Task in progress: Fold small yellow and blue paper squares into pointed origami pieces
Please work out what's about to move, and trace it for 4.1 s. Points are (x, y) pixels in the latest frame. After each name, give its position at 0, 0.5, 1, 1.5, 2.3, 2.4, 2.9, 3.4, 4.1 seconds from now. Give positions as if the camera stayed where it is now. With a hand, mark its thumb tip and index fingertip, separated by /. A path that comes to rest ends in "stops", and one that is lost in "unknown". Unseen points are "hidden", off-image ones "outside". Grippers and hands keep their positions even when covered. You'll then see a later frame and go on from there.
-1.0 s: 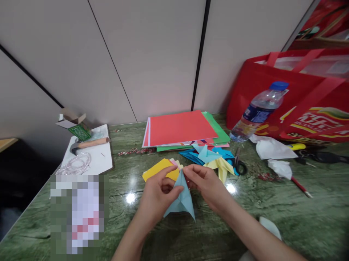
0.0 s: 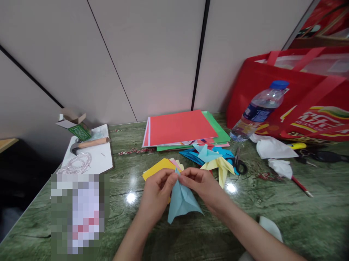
light blue origami paper: (182, 199) (183, 204) (172, 195) (172, 191) (161, 182) (155, 179) (173, 191) (178, 190) (174, 180)
left hand: (179, 175)/(180, 180) (175, 171)/(175, 183) (164, 166)/(163, 176) (171, 170)/(162, 185) (155, 163)/(150, 177) (149, 161)/(147, 174) (170, 170)/(176, 166) (177, 177)/(178, 163) (172, 178)/(175, 167)
right hand: (178, 177)/(180, 181) (179, 184)/(184, 190) (180, 186)/(184, 191) (180, 182)/(184, 188) (182, 185)/(183, 189) (182, 183)/(184, 188) (175, 177)/(174, 176) (178, 179)/(176, 167) (178, 176)/(177, 173)

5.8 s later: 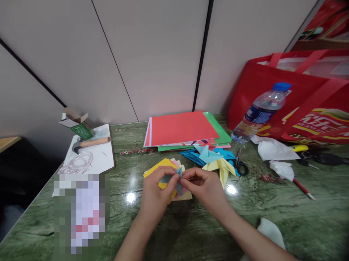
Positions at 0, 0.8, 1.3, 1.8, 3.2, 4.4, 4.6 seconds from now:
light blue origami paper: (178, 180) (177, 200) (179, 199) (177, 195) (173, 181) (174, 177) (175, 176)
left hand: (176, 176)/(178, 177) (179, 178)/(175, 187) (186, 187)/(177, 196) (182, 183)/(175, 191) (178, 181)/(177, 189) (181, 189)/(178, 182) (181, 184)/(180, 182)
right hand: (179, 180)/(183, 181) (180, 186)/(176, 176) (180, 182)/(176, 174) (181, 182)/(177, 171) (178, 188)/(180, 184) (180, 182)/(180, 174) (179, 181)/(178, 178)

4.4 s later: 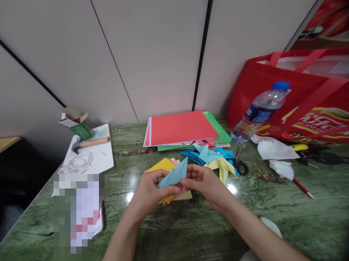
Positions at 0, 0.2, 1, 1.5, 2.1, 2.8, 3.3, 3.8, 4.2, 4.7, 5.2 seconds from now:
light blue origami paper: (174, 177) (175, 175) (175, 172) (176, 173) (174, 172) (177, 175) (178, 176) (173, 184) (172, 183) (170, 184) (172, 188)
left hand: (181, 189)/(178, 181) (181, 183)/(180, 182) (181, 183)/(180, 177) (180, 179)/(181, 176) (178, 181)/(176, 175) (171, 174)/(181, 176) (183, 189)/(179, 172) (179, 178)/(181, 170) (175, 173)/(178, 167) (172, 174)/(170, 166) (176, 179)/(173, 170)
right hand: (180, 181)/(180, 174) (179, 181)/(178, 177) (184, 174)/(181, 170) (184, 175)/(182, 170) (182, 177)/(179, 168) (188, 176)/(185, 169) (190, 176)/(182, 170) (178, 192)/(171, 174) (181, 175)/(178, 172) (182, 171)/(175, 171) (183, 184)/(172, 178)

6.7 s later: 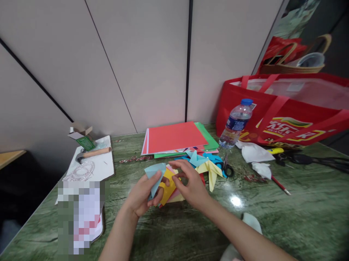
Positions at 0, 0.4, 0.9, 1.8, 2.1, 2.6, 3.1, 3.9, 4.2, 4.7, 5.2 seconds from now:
light blue origami paper: (155, 176) (162, 177) (162, 180) (162, 187) (162, 188) (163, 185) (163, 180) (165, 172) (165, 176) (167, 173) (167, 171)
left hand: (163, 171)/(170, 183) (166, 174)/(174, 180) (165, 174)/(168, 172) (168, 174)/(170, 173) (169, 175)/(171, 173) (170, 174)/(172, 171) (171, 177)/(168, 174) (170, 177)/(163, 160) (170, 181)/(173, 173) (162, 169)/(168, 168) (168, 174)/(166, 177)
right hand: (175, 177)/(168, 164) (171, 180)/(167, 167) (171, 177)/(165, 165) (171, 179)/(163, 167) (171, 180)/(161, 169) (173, 176)/(165, 168) (173, 176)/(167, 173) (174, 172)/(174, 178) (172, 173)/(174, 174) (173, 171)/(180, 172) (170, 179)/(174, 171)

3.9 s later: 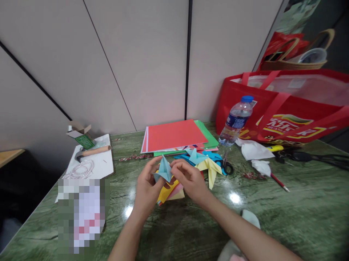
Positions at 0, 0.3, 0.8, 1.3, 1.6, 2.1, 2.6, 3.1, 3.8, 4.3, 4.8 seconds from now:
left hand: (169, 175)/(163, 158) (169, 179)/(172, 171) (161, 167)/(167, 166) (168, 172)/(166, 175) (170, 175)/(167, 179) (171, 178)/(167, 180) (167, 175)/(166, 177) (166, 172)/(164, 180) (172, 177)/(169, 183) (171, 177)/(171, 181) (170, 177)/(165, 165)
right hand: (173, 170)/(173, 176) (171, 171)/(173, 172) (173, 169)/(179, 170) (170, 177)/(174, 169) (168, 180)/(171, 177) (170, 176)/(168, 170) (172, 179)/(165, 172) (171, 179)/(166, 172) (168, 183)/(167, 172) (171, 177)/(170, 169) (173, 171)/(174, 165)

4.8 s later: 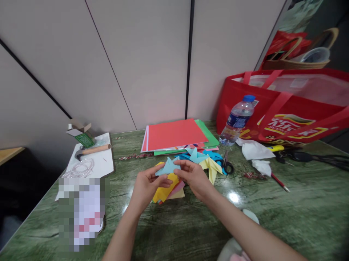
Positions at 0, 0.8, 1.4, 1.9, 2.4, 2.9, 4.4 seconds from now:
light blue origami paper: (168, 168) (168, 169) (169, 177) (171, 180) (168, 169) (168, 166) (195, 151)
yellow paper square: (164, 187) (164, 187) (164, 187) (164, 187) (164, 187) (164, 187) (166, 169)
left hand: (171, 176)/(166, 164) (170, 176)/(166, 167) (174, 182)/(172, 189) (177, 183)/(174, 193) (172, 175)/(171, 182) (169, 174)/(165, 172) (153, 169)/(163, 172)
right hand: (173, 170)/(175, 164) (172, 174)/(174, 166) (174, 168)/(175, 163) (171, 173)/(174, 169) (170, 174)/(176, 175) (173, 166)/(175, 173) (171, 177)/(171, 163)

